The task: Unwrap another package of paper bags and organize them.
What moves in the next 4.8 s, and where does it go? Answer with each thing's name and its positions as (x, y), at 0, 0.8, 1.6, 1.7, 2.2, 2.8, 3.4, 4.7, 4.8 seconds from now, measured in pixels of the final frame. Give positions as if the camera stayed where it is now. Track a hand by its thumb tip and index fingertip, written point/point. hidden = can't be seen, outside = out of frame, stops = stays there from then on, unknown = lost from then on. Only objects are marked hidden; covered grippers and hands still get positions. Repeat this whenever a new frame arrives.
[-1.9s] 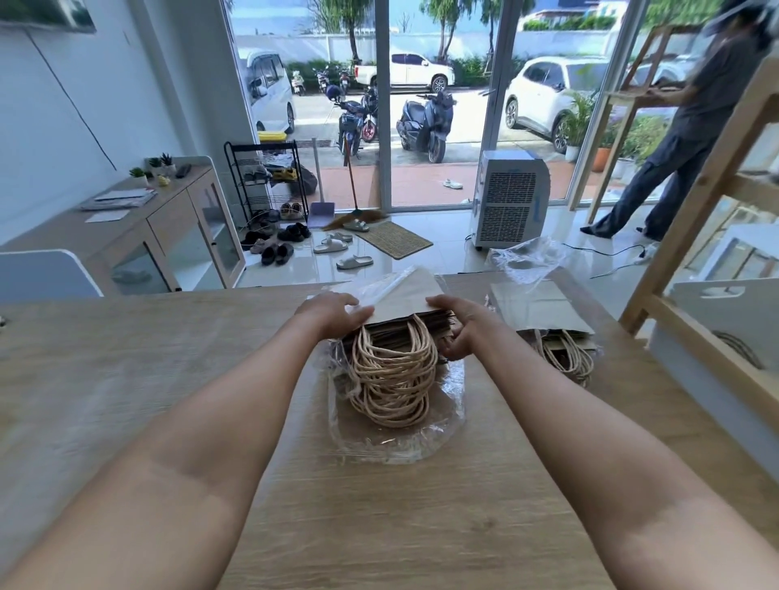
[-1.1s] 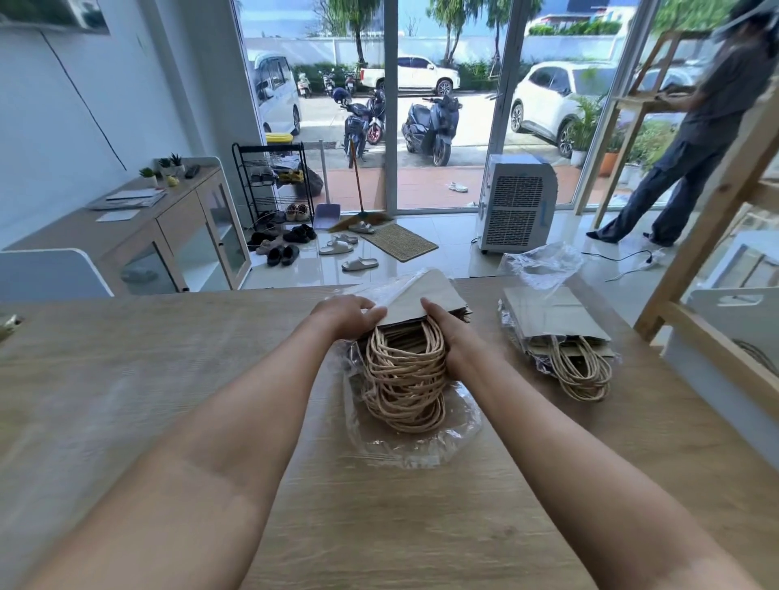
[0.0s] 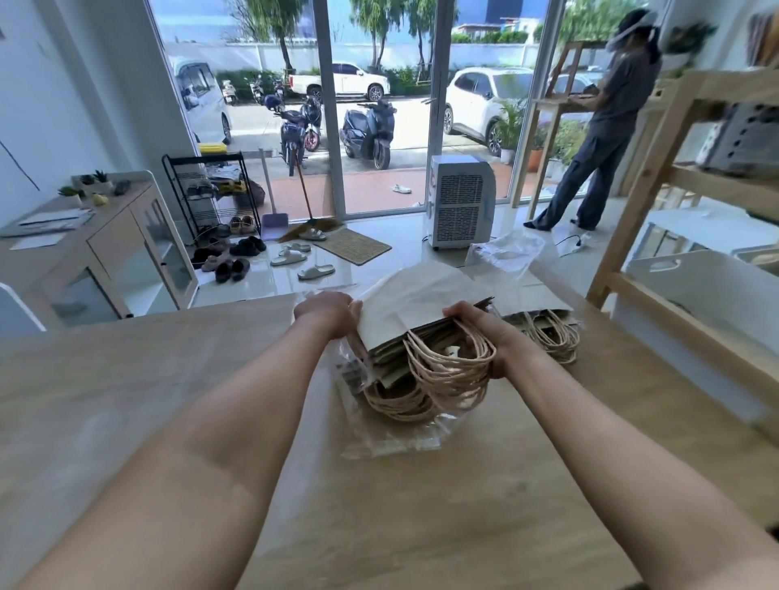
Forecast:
stack of brown paper bags: (424, 316) (628, 402) (642, 422) (641, 424) (650, 409) (649, 413) (636, 406) (639, 393) (641, 395)
large plastic-wrapped pack of paper bags: (380, 377) (447, 377) stops
left hand: (360, 299)/(347, 303) (584, 383)/(568, 266) (637, 420)/(617, 335) (635, 420)/(613, 337) (636, 405)/(616, 332) (629, 402)/(605, 337) (628, 399)/(604, 333) (644, 422)/(575, 379) (636, 421)/(572, 378)
right hand: (440, 313)/(447, 329) (730, 415)/(696, 370) outside/(732, 298) outside/(729, 299) (765, 389)/(701, 352) (766, 383)/(718, 375) (718, 336)/(710, 361) (698, 394)/(705, 340) (717, 404)/(707, 349)

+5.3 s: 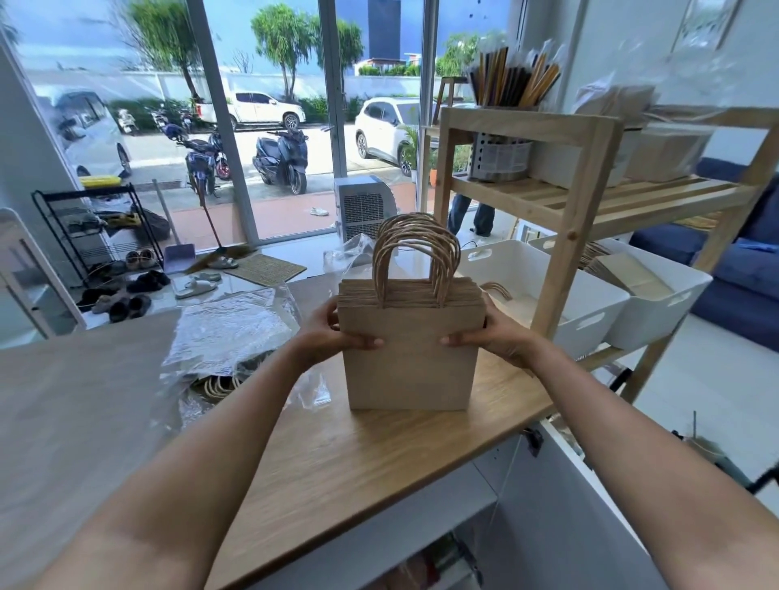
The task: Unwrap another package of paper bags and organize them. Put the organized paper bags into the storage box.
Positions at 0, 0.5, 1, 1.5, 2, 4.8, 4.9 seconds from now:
stack of brown paper bags: (410, 348) (443, 372) (664, 441) (703, 381) (666, 324) (532, 295) (532, 295)
left hand: (375, 343)/(364, 305) (412, 337)/(406, 329) (632, 382)/(614, 359) (690, 319)/(631, 327) (670, 269)/(603, 275) (556, 290)/(535, 297) (566, 296)/(545, 302)
right hand: (442, 346)/(453, 288) (476, 335)/(480, 313) (726, 408)/(724, 384) (764, 354)/(754, 352) (712, 308)/(700, 317) (591, 280)/(586, 283) (601, 279)/(603, 281)

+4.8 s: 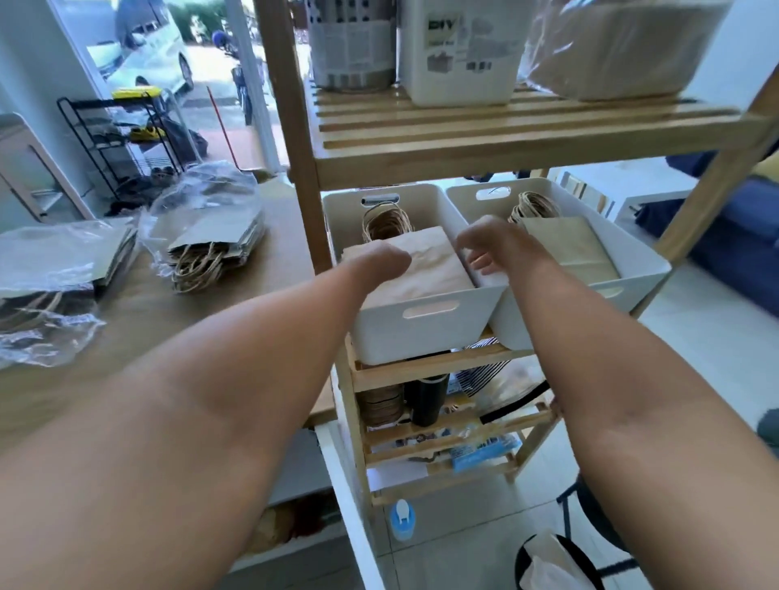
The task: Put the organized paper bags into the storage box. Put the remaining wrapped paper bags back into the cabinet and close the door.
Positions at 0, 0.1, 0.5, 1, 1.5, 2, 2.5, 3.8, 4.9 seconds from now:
large plastic-wrapped pack of paper bags: (55, 280) (55, 280) (55, 280) (55, 280) (55, 280) (53, 285) (39, 280) outside outside
left hand: (398, 255)/(384, 262) (401, 266)/(388, 270) (387, 341)/(382, 329) (28, 310)/(37, 309) outside outside outside outside outside
right hand: (461, 247)/(459, 251) (469, 247)/(471, 251) (438, 326)/(442, 335) (151, 317)/(185, 318) (83, 244)/(83, 242) (149, 271)/(151, 251) (87, 250)/(123, 248) (32, 526)/(8, 533) outside

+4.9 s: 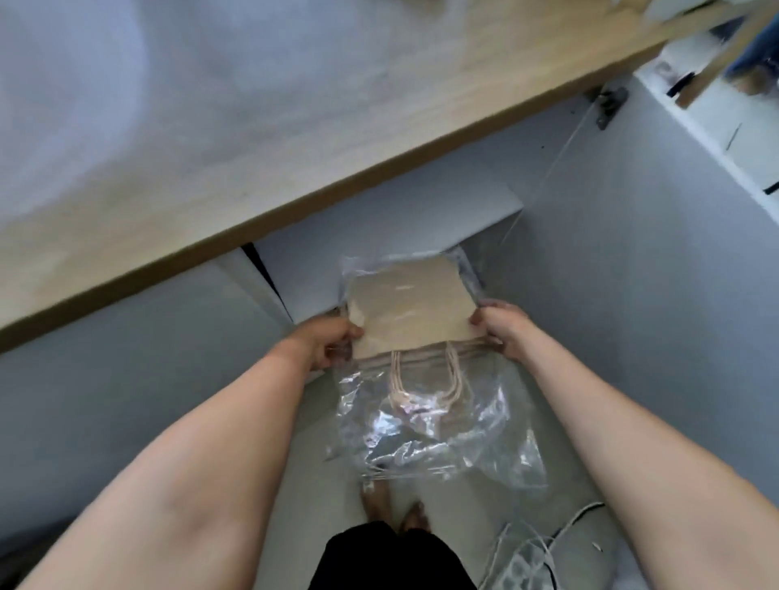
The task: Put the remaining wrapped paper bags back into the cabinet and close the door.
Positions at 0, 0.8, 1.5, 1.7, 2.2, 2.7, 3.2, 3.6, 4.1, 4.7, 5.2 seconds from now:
large plastic-wrapped pack of paper bags: (420, 353) (355, 298) (348, 289) stops
small plastic-wrapped pack of paper bags: outside outside outside outside outside outside outside outside outside outside (655, 131)
left hand: (361, 340)/(358, 335) (304, 279)/(304, 290) (326, 271)/(323, 277) (355, 273)/(333, 275) (411, 68)/(376, 96) outside outside outside outside outside (595, 102)/(538, 127)
right hand: (465, 322)/(469, 306) (382, 247)/(383, 250) (392, 242)/(399, 232) (409, 237)/(413, 228) (502, 34)/(496, 63) outside outside outside outside outside (738, 90)/(735, 136)

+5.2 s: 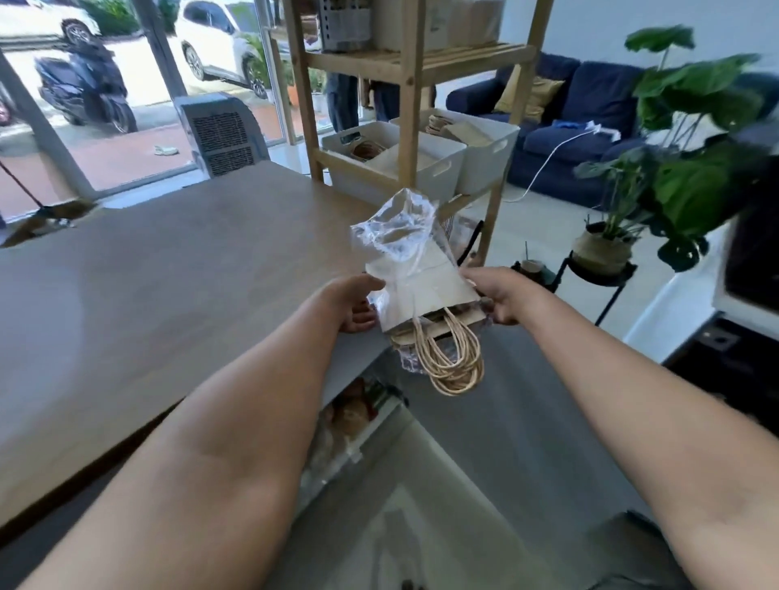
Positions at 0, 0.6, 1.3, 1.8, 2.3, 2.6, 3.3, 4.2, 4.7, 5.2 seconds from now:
small plastic-wrapped pack of paper bags: (421, 292) (441, 390) (391, 375) (363, 342) (360, 344) (360, 344) (360, 344) (360, 344) (360, 344) hidden
white cabinet door: (536, 401) (536, 401) (536, 401) (536, 401) (536, 401) (536, 401) (527, 349) (418, 406) (339, 414) (341, 372)
left hand: (388, 283)/(371, 297) (408, 385)/(400, 402) (366, 377)/(367, 380) (339, 343)/(338, 345) (348, 335)/(342, 342) (369, 317)/(362, 331) (268, 311)/(226, 306) (271, 311)/(232, 310) (271, 307)/(232, 297) (270, 306)/(230, 296)
right hand: (443, 270)/(452, 290) (466, 376)/(473, 394) (409, 347)/(406, 358) (380, 319)/(379, 324) (387, 323)/(385, 320) (401, 307)/(400, 297) (450, 287)/(461, 259) (423, 285)/(429, 287) (397, 281)/(406, 284) (393, 347)/(391, 351)

